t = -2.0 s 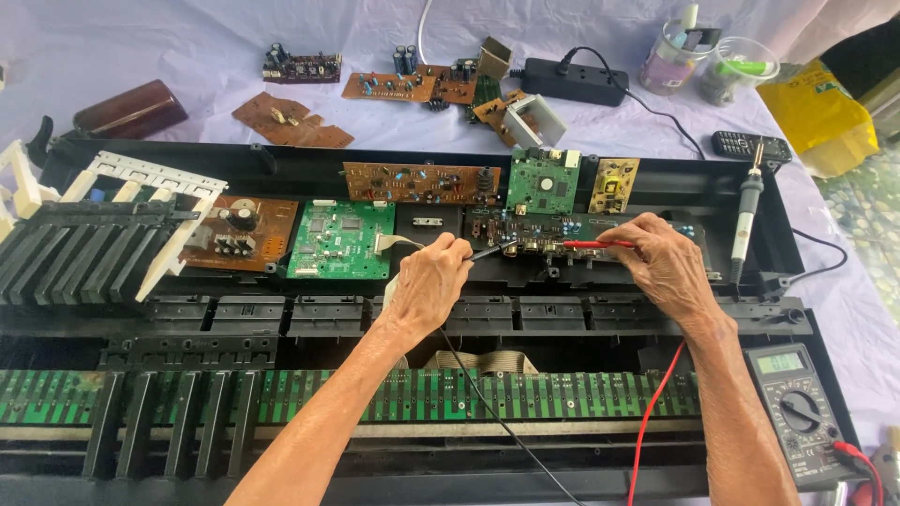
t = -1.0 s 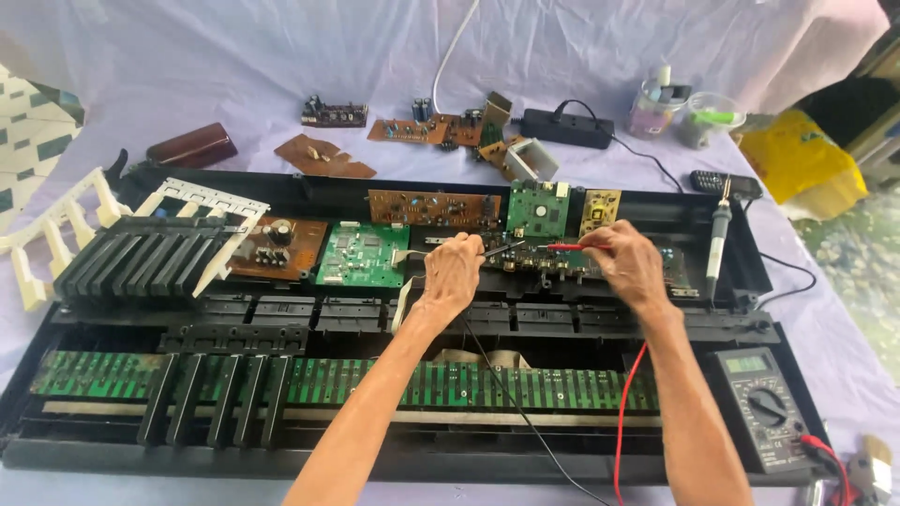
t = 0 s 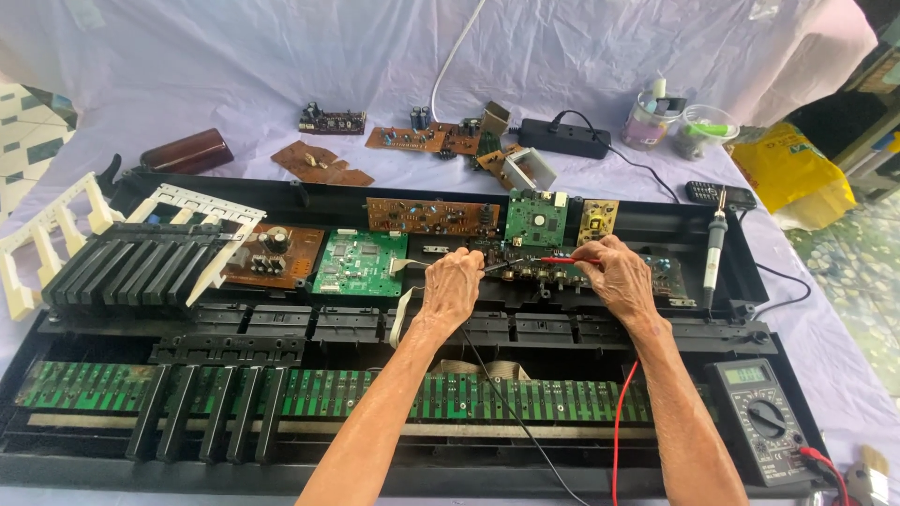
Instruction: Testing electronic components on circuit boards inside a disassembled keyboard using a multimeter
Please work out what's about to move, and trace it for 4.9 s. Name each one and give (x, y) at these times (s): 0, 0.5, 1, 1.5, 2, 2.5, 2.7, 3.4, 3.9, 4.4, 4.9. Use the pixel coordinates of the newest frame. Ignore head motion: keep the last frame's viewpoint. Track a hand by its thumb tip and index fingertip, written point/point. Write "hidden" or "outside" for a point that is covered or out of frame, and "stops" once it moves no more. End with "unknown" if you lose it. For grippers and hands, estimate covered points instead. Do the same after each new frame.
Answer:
red multimeter probe: (568, 260) (570, 259) (565, 257) (578, 257) (596, 258) (590, 258) (595, 254) (570, 258) (568, 255) (580, 258) (580, 257)
right hand: (574, 265)/(573, 260) (577, 264)/(577, 259) (575, 262)/(573, 256) (585, 262)/(583, 258) (603, 261)/(603, 257) (599, 260)/(598, 257) (601, 259)/(601, 254) (579, 263)/(578, 258) (580, 261)/(579, 257) (588, 261)/(588, 258) (590, 260)/(586, 256)

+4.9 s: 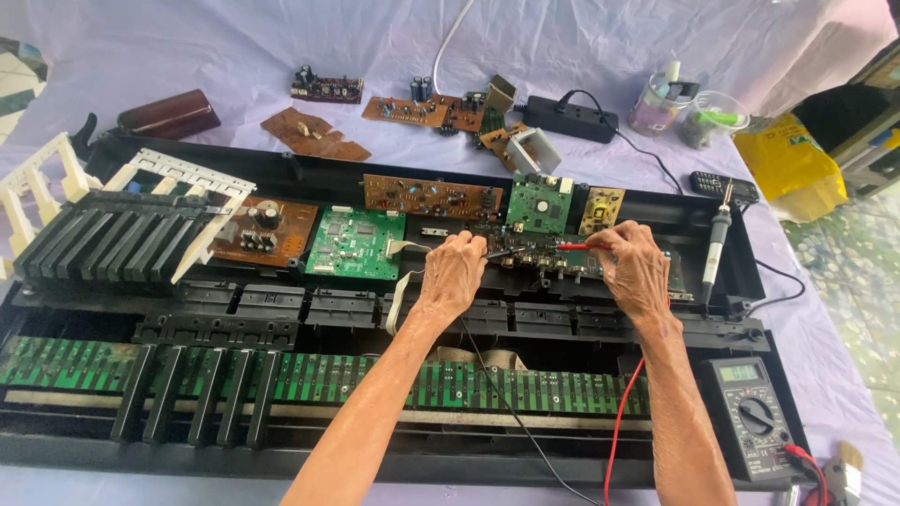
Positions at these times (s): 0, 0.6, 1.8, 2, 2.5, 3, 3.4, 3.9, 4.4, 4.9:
red multimeter probe: (584, 247) (572, 246) (569, 248) (570, 248) (585, 243) (646, 238) (611, 248) (599, 248) (599, 252) (613, 249)
right hand: (594, 252)/(590, 247) (581, 252)/(579, 246) (579, 253)/(578, 248) (579, 253)/(578, 248) (599, 248)/(596, 245) (657, 244)/(655, 240) (621, 250)/(620, 246) (609, 252)/(608, 249) (607, 252)/(608, 252) (621, 251)/(621, 249)

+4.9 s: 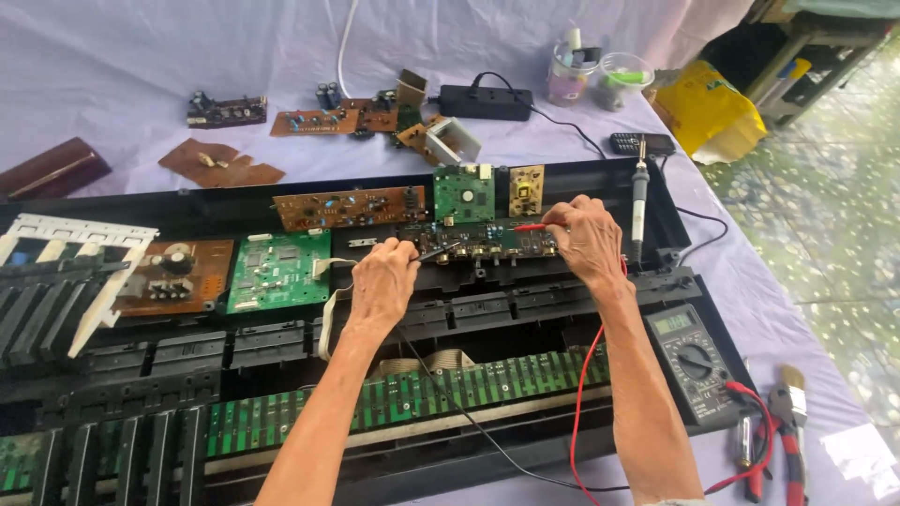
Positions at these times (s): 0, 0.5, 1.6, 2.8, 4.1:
red multimeter probe: (540, 226) (565, 220) (525, 224) (525, 216) (624, 472)
black multimeter probe: (427, 254) (428, 256) (426, 253) (489, 247) (489, 249)
left hand: (415, 265)/(412, 261) (414, 266)/(412, 262) (414, 263)/(412, 258) (481, 257)/(479, 252) (479, 255)/(477, 253)
right hand: (548, 227)/(547, 225) (574, 222)/(571, 220) (531, 226)/(531, 223) (535, 220)/(535, 218) (647, 482)/(646, 467)

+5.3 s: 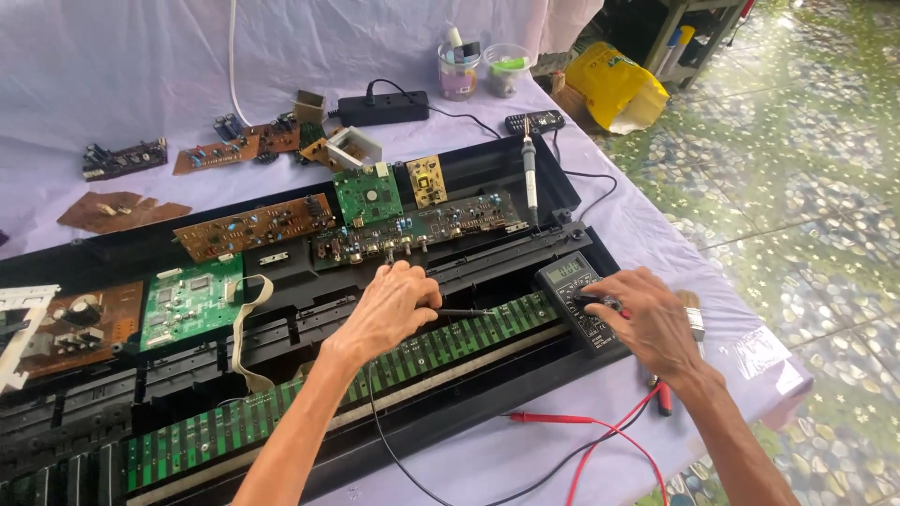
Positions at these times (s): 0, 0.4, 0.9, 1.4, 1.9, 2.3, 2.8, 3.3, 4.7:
red multimeter probe: (548, 417) (548, 417) (548, 417) (548, 417) (548, 417) (548, 417) (548, 417) (548, 421) (458, 273)
black multimeter probe: (453, 312) (448, 315) (448, 315) (448, 315) (448, 315) (453, 314) (460, 313) (459, 314) (380, 238)
left hand: (436, 321)/(433, 312) (597, 375)/(552, 269) (606, 368)/(555, 261) (601, 366)/(557, 256) (606, 377)/(552, 260) (482, 315)/(478, 276) (456, 317)/(452, 302) (449, 318)/(451, 308) (376, 253)/(381, 239)
right hand: (590, 303)/(586, 291) (589, 302)/(581, 295) (589, 298)/(580, 295) (587, 298)/(582, 299) (596, 306)/(587, 296) (644, 401)/(635, 382) (621, 421)/(614, 409) (570, 423)/(565, 409) (481, 299)/(473, 287)

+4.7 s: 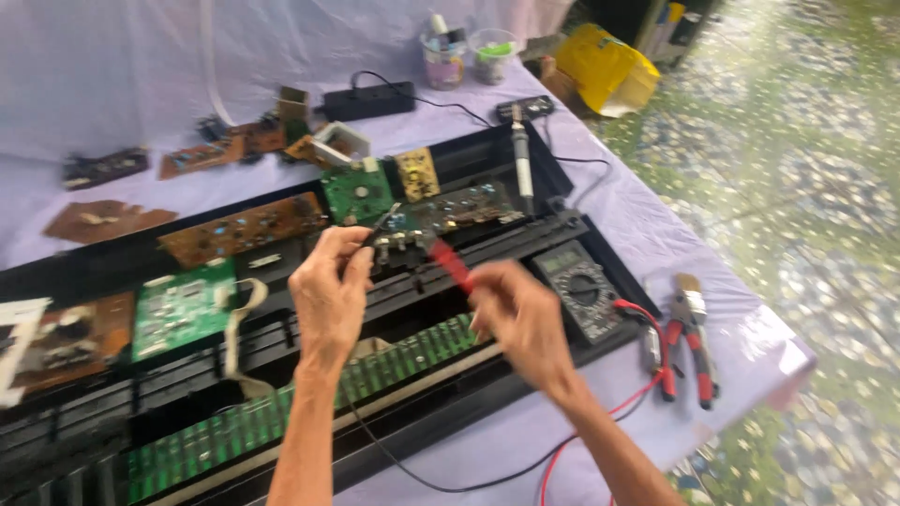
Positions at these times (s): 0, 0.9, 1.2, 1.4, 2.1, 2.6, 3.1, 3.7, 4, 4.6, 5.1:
red multimeter probe: (454, 267) (462, 193) (433, 192) (393, 199) (375, 223) (377, 224) (377, 226) (377, 229) (381, 229) (379, 227) (411, 186)
black multimeter probe: (373, 235) (379, 234) (393, 217) (401, 225) (396, 221) (394, 230) (396, 230) (398, 230) (403, 230) (388, 232) (387, 223)
black digital multimeter: (579, 290) (579, 290) (579, 290) (579, 290) (588, 286) (593, 283) (596, 279) (588, 277) (589, 277) stops
left hand: (369, 250)/(374, 236) (375, 242)/(378, 234) (386, 237)/(388, 226) (397, 236)/(402, 225) (392, 237)/(396, 227) (394, 236)/(397, 227) (394, 238)/(398, 229) (396, 240)/(400, 230) (400, 243)/(402, 233) (387, 241)/(395, 229) (383, 234)/(383, 224)
right hand: (478, 293)/(470, 282) (471, 203)/(471, 201) (444, 207)/(444, 202) (413, 219)/(409, 207) (513, 274)/(534, 214) (565, 306)/(601, 251) (559, 295)/(607, 251) (552, 287)/(605, 246) (550, 276)/(601, 237) (406, 255)/(412, 249) (431, 209)/(419, 206)

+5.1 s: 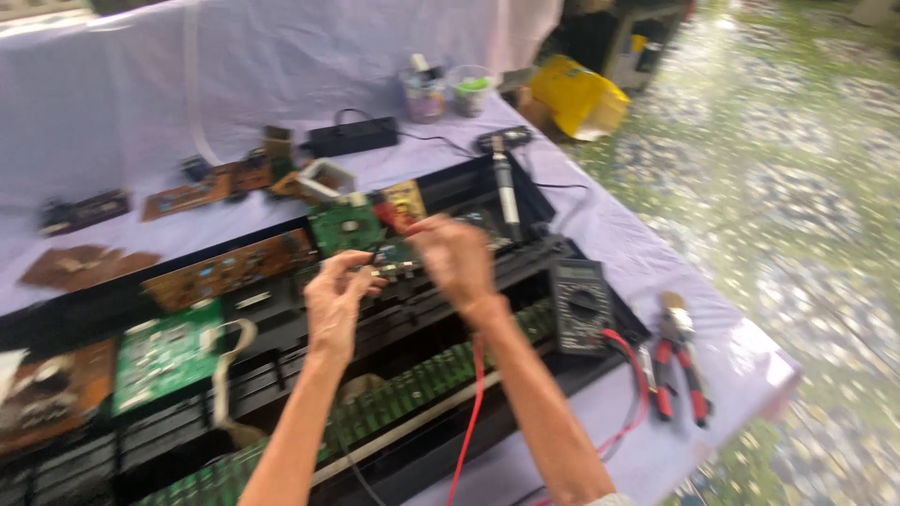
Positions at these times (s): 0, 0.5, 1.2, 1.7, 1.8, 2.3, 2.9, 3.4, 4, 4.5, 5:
red multimeter probe: (398, 221) (472, 226) (474, 230) (474, 232) (473, 232) (475, 232) (472, 233) (440, 271) (439, 313) stops
black multimeter probe: (375, 257) (362, 261) (368, 272) (373, 272) (373, 272) (373, 272) (372, 272) (394, 281) (383, 339) stops
left hand: (371, 269)/(371, 258) (365, 275)/(364, 264) (367, 282)/(371, 269) (368, 282)/(373, 270) (369, 282)/(373, 270) (369, 283)/(374, 272) (370, 284)/(374, 273) (389, 295)/(397, 287) (488, 333)/(481, 287) (584, 377)/(573, 245) (582, 366)/(567, 247)
right hand: (418, 242)/(407, 239) (483, 230)/(479, 225) (483, 231)/(484, 231) (481, 234)/(483, 235) (481, 235)/(483, 235) (480, 235)/(482, 236) (479, 235)/(480, 236) (452, 278)/(452, 272) (563, 292)/(556, 280) (576, 303)/(593, 301) (570, 303)/(595, 306)

